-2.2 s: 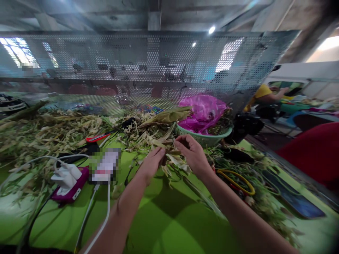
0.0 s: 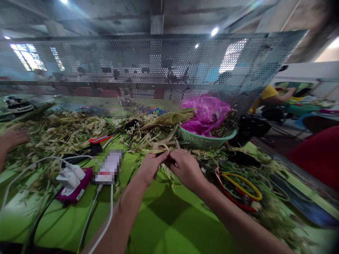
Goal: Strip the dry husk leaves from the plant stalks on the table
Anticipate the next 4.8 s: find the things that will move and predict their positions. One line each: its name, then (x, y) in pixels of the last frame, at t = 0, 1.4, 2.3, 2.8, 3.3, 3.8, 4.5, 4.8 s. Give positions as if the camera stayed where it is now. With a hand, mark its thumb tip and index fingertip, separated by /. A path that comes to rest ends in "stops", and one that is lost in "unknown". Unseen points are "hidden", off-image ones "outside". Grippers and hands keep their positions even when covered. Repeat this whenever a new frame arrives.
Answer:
dry leafy plant stalk: (167, 162) (172, 158) (172, 164) (174, 164) (167, 159) (167, 159) (164, 159) (164, 160)
left hand: (169, 152)/(171, 151) (173, 153)/(174, 153) (176, 163)/(174, 168) (182, 166)/(180, 172) (166, 148)/(168, 148) unknown
right hand: (168, 160)/(169, 164) (173, 149)/(174, 154) (171, 156)/(170, 154) (171, 153)/(173, 153) (171, 150)/(172, 149) (169, 153)/(171, 155) (167, 157)/(170, 157) (168, 158)/(170, 158)

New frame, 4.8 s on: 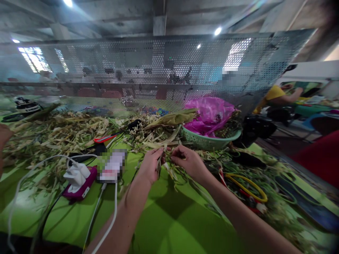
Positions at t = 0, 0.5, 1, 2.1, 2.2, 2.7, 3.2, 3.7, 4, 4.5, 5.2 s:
dry leafy plant stalk: (167, 159) (170, 158) (171, 159) (172, 163) (174, 165) (173, 167) (167, 161) (164, 157) (166, 158) (165, 163) (169, 162)
left hand: (167, 147)/(168, 149) (170, 149)/(171, 151) (169, 151)/(168, 153) (175, 159)/(172, 162) (176, 163)/(171, 166) (173, 164)/(175, 166) (169, 151)/(172, 153) (161, 144)/(168, 145) (164, 146)/(170, 148) (166, 147)/(168, 146) (171, 152)/(173, 154)
right hand: (172, 158)/(173, 158) (174, 155)/(174, 150) (174, 152)/(174, 153) (174, 153)/(173, 150) (173, 156)/(171, 156) (172, 159)/(169, 161) (170, 154)/(170, 152) (170, 151)/(173, 148) (170, 152)/(172, 153) (166, 162)/(168, 165) (172, 157)/(170, 155)

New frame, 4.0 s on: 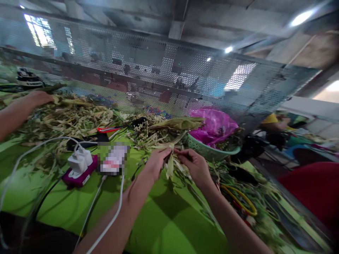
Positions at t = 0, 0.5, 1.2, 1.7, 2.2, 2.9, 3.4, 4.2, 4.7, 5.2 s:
dry leafy plant stalk: (173, 160) (170, 165) (175, 164) (177, 163) (176, 164) (178, 162) (174, 162) (179, 162) (182, 162) (178, 164)
left hand: (174, 149)/(178, 151) (175, 150)/(176, 149) (178, 155)/(179, 157) (182, 154)/(182, 153) (178, 154)/(179, 151) (182, 158)/(179, 156) (172, 155)/(169, 155) (179, 157)/(181, 160) (181, 163)/(184, 166) (177, 162)/(175, 161)
right hand: (177, 155)/(178, 156) (172, 164)/(174, 167) (180, 160)/(178, 158) (186, 158)/(182, 156) (182, 162)/(175, 160) (182, 155)/(185, 158) (181, 162)/(178, 158) (184, 154)/(183, 156) (189, 153)/(190, 150) (182, 159)/(180, 159)

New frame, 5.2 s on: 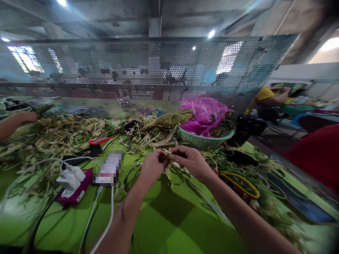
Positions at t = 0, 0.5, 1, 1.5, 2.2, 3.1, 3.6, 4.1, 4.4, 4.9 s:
left hand: (169, 159)/(167, 158) (168, 165)/(167, 159) (166, 158)/(169, 155) (168, 158)/(168, 156) (168, 158)/(169, 158) (168, 159)/(172, 153) (168, 159)/(172, 158) unknown
right hand: (170, 156)/(169, 156) (173, 160)/(173, 163) (174, 156)/(172, 161) (177, 156)/(172, 159) (172, 159)/(168, 153) (176, 163)/(173, 157) (178, 160)/(174, 153) (176, 160)/(169, 152) (177, 156)/(171, 143) (178, 149)/(177, 153)

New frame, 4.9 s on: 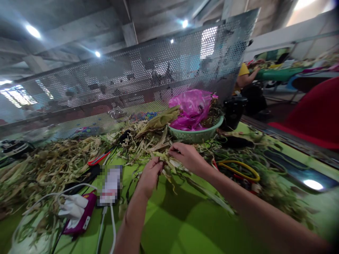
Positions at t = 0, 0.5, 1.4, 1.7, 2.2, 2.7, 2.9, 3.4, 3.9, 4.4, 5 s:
dry leafy plant stalk: (167, 164) (161, 161) (169, 168) (173, 168) (161, 163) (160, 164) (158, 163) (153, 163) (161, 162) (162, 163) (167, 163)
left hand: (164, 163)/(163, 166) (157, 156)/(159, 159) (169, 165)/(174, 166) (172, 171)/(178, 173) (161, 157)/(162, 157) (161, 158)/(163, 155) (160, 157)/(162, 158) (151, 155)/(154, 159) (159, 157)/(161, 161) (159, 157)/(160, 164) (169, 162)/(172, 166)
right hand: (170, 152)/(171, 155) (166, 154)/(169, 158) (166, 157)/(167, 158) (167, 155)/(170, 155) (166, 157)/(165, 156) (164, 165)/(166, 164) (163, 164)/(164, 166) (158, 174)/(157, 175) (165, 159)/(163, 158) (163, 157)/(164, 160) (165, 153)/(169, 154)

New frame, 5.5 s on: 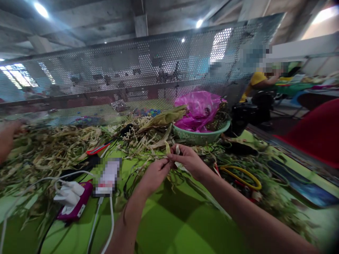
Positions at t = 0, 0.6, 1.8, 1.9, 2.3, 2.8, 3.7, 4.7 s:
dry leafy plant stalk: (173, 163) (164, 158) (156, 162) (156, 162) (157, 160) (157, 159) (163, 160) (171, 161)
left hand: (174, 162)/(178, 169) (163, 154)/(168, 155) (155, 150)/(154, 159) (155, 150)/(155, 158) (155, 150)/(157, 156) (155, 150)/(157, 153) (159, 150)/(161, 159) (170, 158)/(169, 163)
right hand: (167, 155)/(173, 156) (169, 149)/(172, 147) (159, 167)/(168, 173) (159, 167)/(168, 173) (165, 157)/(163, 156) (162, 157)/(161, 154) (166, 151)/(169, 155) (172, 147)/(173, 149)

